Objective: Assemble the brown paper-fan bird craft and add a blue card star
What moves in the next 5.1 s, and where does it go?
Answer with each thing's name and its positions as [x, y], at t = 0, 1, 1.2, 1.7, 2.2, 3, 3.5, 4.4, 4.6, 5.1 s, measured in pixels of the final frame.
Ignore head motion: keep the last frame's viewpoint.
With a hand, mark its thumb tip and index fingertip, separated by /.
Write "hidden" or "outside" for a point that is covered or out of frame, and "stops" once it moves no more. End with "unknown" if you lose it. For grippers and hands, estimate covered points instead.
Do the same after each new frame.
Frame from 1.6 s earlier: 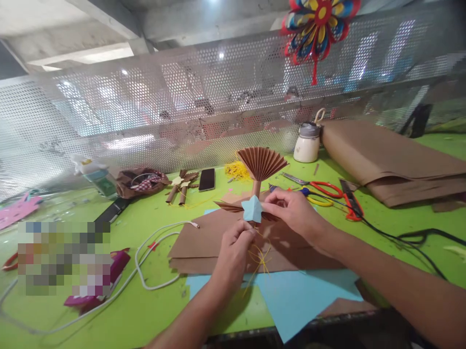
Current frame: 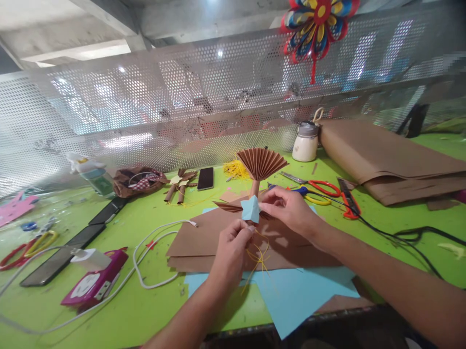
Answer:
brown paper-fan bird with blue star: [253, 199] [255, 199] [256, 201] [249, 197] [227, 187] [226, 190] [229, 191] [236, 194] [234, 194] [233, 188]
left hand: [255, 228]/[251, 239] [256, 231]/[252, 239] [257, 231]/[253, 241] [250, 228]/[246, 237] [236, 217]/[223, 223] [241, 220]/[237, 211] [242, 216]/[244, 213] [245, 217]/[250, 216] [240, 214]/[247, 211] [238, 214]/[242, 209]
right hand: [260, 205]/[262, 205] [253, 212]/[262, 210] [255, 202]/[265, 207] [260, 201]/[266, 208] [259, 217]/[261, 227] [246, 256]/[259, 263] [251, 257]/[255, 265] [262, 226]/[257, 216] [257, 246]/[248, 236] [261, 234]/[255, 231]

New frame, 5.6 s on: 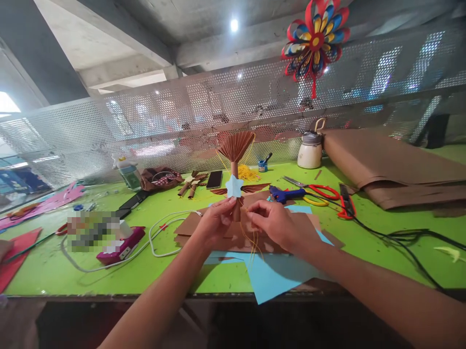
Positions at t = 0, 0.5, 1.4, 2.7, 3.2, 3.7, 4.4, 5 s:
brown paper-fan bird with blue star: [234, 180] [233, 179] [222, 184] [225, 187] [229, 190] [234, 190] [237, 188] [231, 184]
left hand: [236, 200]/[241, 200] [236, 200]/[236, 204] [234, 200]/[236, 199] [238, 204]/[239, 203] [241, 206]/[239, 210] [245, 206]/[245, 207] [249, 210]/[249, 207] [241, 204]/[242, 202]
right hand: [248, 214]/[247, 217] [242, 222]/[243, 220] [242, 230]/[242, 232] [238, 244]/[251, 254] [239, 256]/[254, 266] [243, 257]/[251, 266] [245, 265]/[255, 275] [242, 269]/[253, 275]

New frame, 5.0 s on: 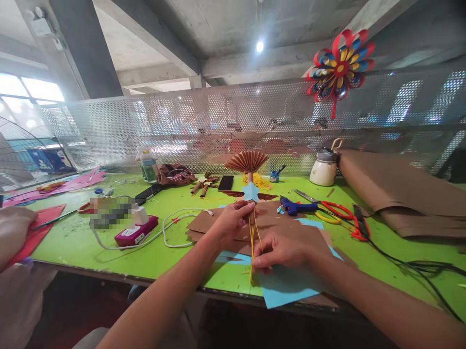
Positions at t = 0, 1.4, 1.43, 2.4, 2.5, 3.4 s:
brown paper-fan bird with blue star: [250, 186] [242, 180] [244, 180] [256, 184] [256, 184] [258, 179]
left hand: [257, 206]/[257, 205] [250, 198]/[250, 201] [250, 199]/[251, 201] [261, 205]/[262, 207] [259, 204]/[262, 207] [262, 193]/[264, 196]

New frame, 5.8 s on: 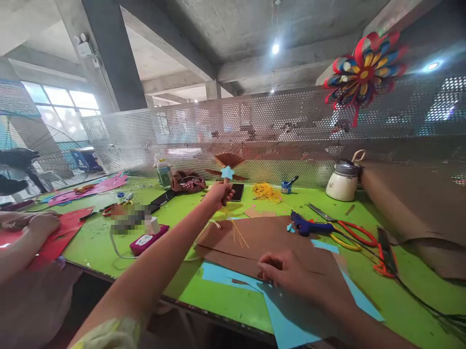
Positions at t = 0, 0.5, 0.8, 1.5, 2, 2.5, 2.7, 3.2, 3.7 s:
brown paper-fan bird with blue star: [228, 173] [208, 183] [212, 182] [216, 186] stops
long brown paper strip: [258, 240] [258, 240] [258, 240] [258, 240] [258, 240] [258, 240] [271, 239] [273, 239] [273, 231]
left hand: [233, 182]/[234, 184] [209, 185]/[205, 184] [212, 184]/[208, 183] [219, 180]/[220, 184] [277, 229]/[277, 232] [272, 247]/[270, 249] [258, 217]/[264, 215] [264, 245]/[262, 244] [278, 258]/[276, 248]
right hand: [259, 266]/[260, 275] [266, 279]/[261, 284] [264, 285]/[260, 286] [268, 252]/[274, 267] [288, 225]/[288, 231] [306, 260]/[296, 243] [302, 310]/[284, 272] [305, 267]/[288, 256] [304, 249]/[296, 251]

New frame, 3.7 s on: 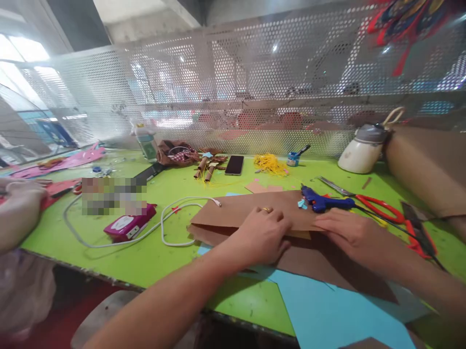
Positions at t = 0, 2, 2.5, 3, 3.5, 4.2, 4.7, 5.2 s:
long brown paper strip: [280, 209] [284, 217] [270, 190] [216, 142] [243, 154] [281, 205] [287, 217] [284, 208]
wide brown paper sheet: [302, 257] [302, 257] [302, 257] [302, 257] [302, 257] [302, 257] [336, 285] [322, 243]
small yellow paper piece: [300, 234] [308, 175] [330, 153] [269, 217] [255, 222] [367, 200] [429, 270] hidden
yellow paper rectangle: hidden [284, 218] [284, 218] [284, 218] [237, 226] [347, 228] [436, 339] hidden
left hand: [290, 243]/[287, 230] [242, 217]/[254, 219] [236, 194]/[238, 197] [209, 171]/[210, 171] [220, 177]/[221, 179] [263, 216]/[267, 207] [301, 272]/[300, 255] [303, 238]/[299, 239]
right hand: [324, 231]/[311, 233] [327, 179]/[318, 176] [330, 163]/[333, 169] [289, 230]/[280, 229] [285, 234]/[275, 227] [382, 222]/[370, 221] [427, 293]/[402, 277] unknown

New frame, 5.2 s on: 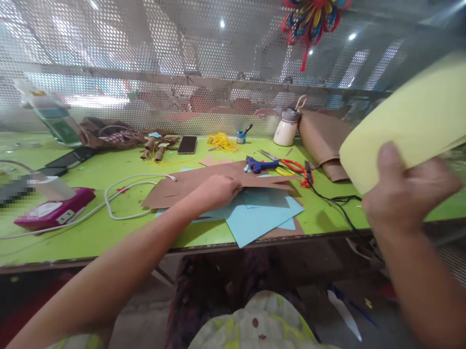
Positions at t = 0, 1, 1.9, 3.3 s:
wide brown paper sheet: [248, 185] [244, 178] [242, 173] [249, 183]
small yellow paper piece: [408, 121] [241, 204] [232, 196] hidden
yellow paper rectangle: [422, 141] [233, 209] [224, 199] hidden
light blue card sheet: [256, 218] [256, 218] [245, 222] [268, 205]
left hand: [240, 190]/[239, 194] [236, 181]/[240, 183] [234, 172]/[243, 164] [237, 186]/[243, 185]
right hand: [366, 163]/[365, 153] [263, 200]/[248, 196] [235, 209]/[228, 199] [217, 211]/[221, 205]

